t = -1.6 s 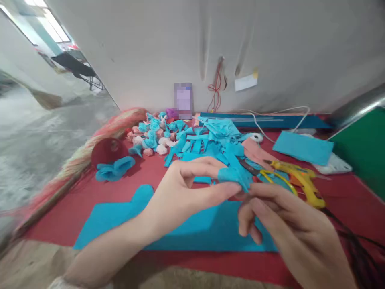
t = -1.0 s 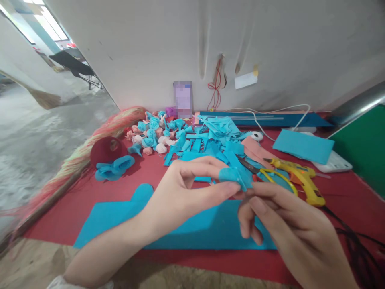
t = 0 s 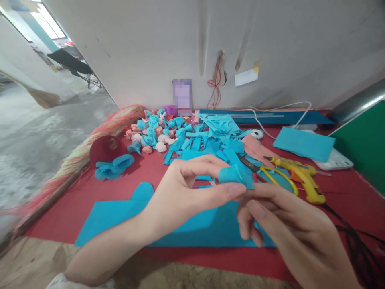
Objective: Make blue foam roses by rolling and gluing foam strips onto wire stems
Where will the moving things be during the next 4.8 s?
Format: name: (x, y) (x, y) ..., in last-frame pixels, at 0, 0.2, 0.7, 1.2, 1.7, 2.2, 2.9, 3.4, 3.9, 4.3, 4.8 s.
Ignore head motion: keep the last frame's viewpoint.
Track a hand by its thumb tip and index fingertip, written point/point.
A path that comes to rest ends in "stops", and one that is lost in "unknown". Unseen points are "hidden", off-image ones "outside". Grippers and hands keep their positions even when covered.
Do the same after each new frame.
left hand: (245, 188)/(248, 193) (247, 190)/(244, 195) (243, 189)/(239, 197) (244, 194)/(230, 199) (244, 191)/(229, 204) (243, 191)/(233, 199) (247, 192)/(246, 200) (244, 193)/(240, 201) (246, 194)/(243, 199) (246, 192)/(239, 200) (242, 191)/(240, 199)
right hand: (244, 201)/(236, 208) (249, 204)/(243, 209) (249, 203)/(241, 205) (247, 203)/(239, 207) (245, 205)/(238, 210) (240, 201)/(237, 203) (243, 197)/(241, 209) (243, 199)/(243, 213) (241, 198)/(241, 217) (242, 199)/(240, 216) (239, 195)/(231, 207)

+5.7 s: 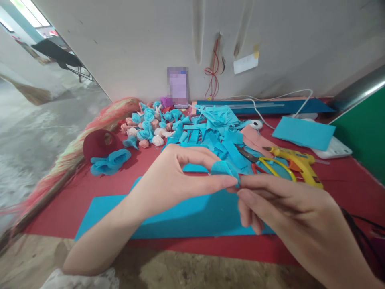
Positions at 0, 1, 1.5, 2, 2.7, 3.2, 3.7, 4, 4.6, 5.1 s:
yellow hot glue gun: (301, 162) (301, 162) (301, 162) (301, 162) (301, 162) (301, 162) (301, 162) (301, 162) (318, 153) (299, 158)
left hand: (237, 183)/(227, 193) (233, 186)/(222, 197) (234, 183)/(215, 192) (233, 183)/(215, 195) (235, 180)/(215, 194) (235, 180)/(221, 194) (233, 171)/(211, 187) (232, 174)/(210, 184) (242, 181)/(217, 194) (237, 170)/(217, 185)
right hand: (238, 188)/(232, 201) (230, 196)/(228, 201) (237, 192)/(236, 212) (236, 191)/(242, 223) (238, 189)/(242, 223) (233, 190)/(242, 223) unknown

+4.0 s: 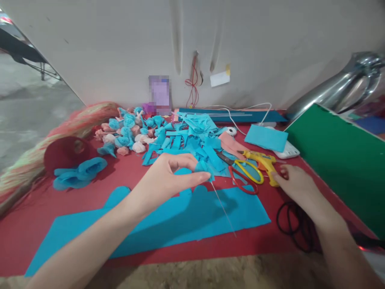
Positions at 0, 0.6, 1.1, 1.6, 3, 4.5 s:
yellow hot glue gun: (265, 163) (273, 155) (262, 159) stops
left hand: (205, 177)/(187, 187) (211, 181)/(191, 196) (208, 173)/(192, 187) (208, 175)/(192, 189) (212, 169)/(206, 188) (212, 173)/(210, 180)
right hand: (272, 167)/(273, 167) (272, 166)/(274, 161) (262, 166)/(264, 160) (210, 199)/(206, 214) (203, 183)/(203, 209) (207, 183)/(214, 210)

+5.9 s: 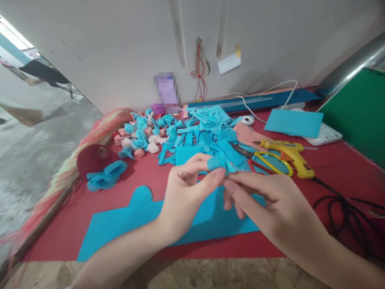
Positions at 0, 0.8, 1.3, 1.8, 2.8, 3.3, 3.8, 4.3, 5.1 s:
blue foam rose on wire stem: (221, 164) (222, 163) (222, 164) (213, 157) (214, 160) (214, 162) (221, 164) stops
yellow hot glue gun: (292, 152) (292, 152) (292, 152) (292, 152) (284, 151) (280, 151) stops
left hand: (226, 169)/(229, 184) (228, 169)/(230, 191) (227, 168)/(227, 192) (219, 163)/(207, 182) (224, 165)/(204, 188) (225, 167)/(221, 184) (227, 171)/(228, 194) (226, 170)/(225, 192) (227, 171)/(223, 189)
right hand: (224, 183)/(230, 210) (228, 183)/(232, 213) (227, 182)/(231, 210) (298, 151)/(300, 152) unknown

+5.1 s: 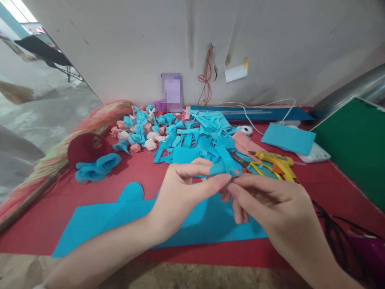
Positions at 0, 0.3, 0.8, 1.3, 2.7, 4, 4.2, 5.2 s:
blue foam rose on wire stem: (224, 170) (224, 170) (224, 170) (225, 170) (224, 170) (227, 174) (228, 176) (229, 180)
left hand: (229, 177)/(224, 194) (231, 177)/(229, 194) (232, 177)/(229, 195) (231, 177)/(230, 196) (228, 174)/(233, 184) (205, 157)/(230, 182) (209, 161)/(237, 179) (230, 180)/(238, 187)
right hand: (227, 186)/(227, 201) (228, 186)/(223, 195) (228, 185)/(228, 205) (227, 185)/(228, 205) (225, 187)/(224, 197) (226, 183)/(228, 204) (228, 186)/(231, 207) (227, 192)/(232, 222)

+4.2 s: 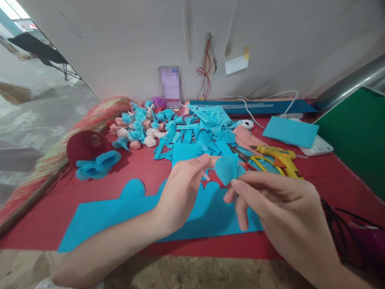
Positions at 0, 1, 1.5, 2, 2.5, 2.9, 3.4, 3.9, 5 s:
left hand: (209, 154)/(238, 172) (231, 173)/(239, 180) (233, 174)/(239, 183) (236, 178)/(239, 186) (236, 177)/(233, 190) (235, 180)/(236, 187) (237, 178)/(233, 190) (238, 178)/(231, 187) (237, 179)/(236, 189)
right hand: (229, 180)/(232, 201) (228, 185)/(233, 216) (231, 191)/(233, 218) (230, 194)/(231, 218) (227, 193)/(226, 213) (227, 192)/(226, 213) (227, 189)/(220, 205) (225, 192)/(219, 206) (227, 189)/(230, 219)

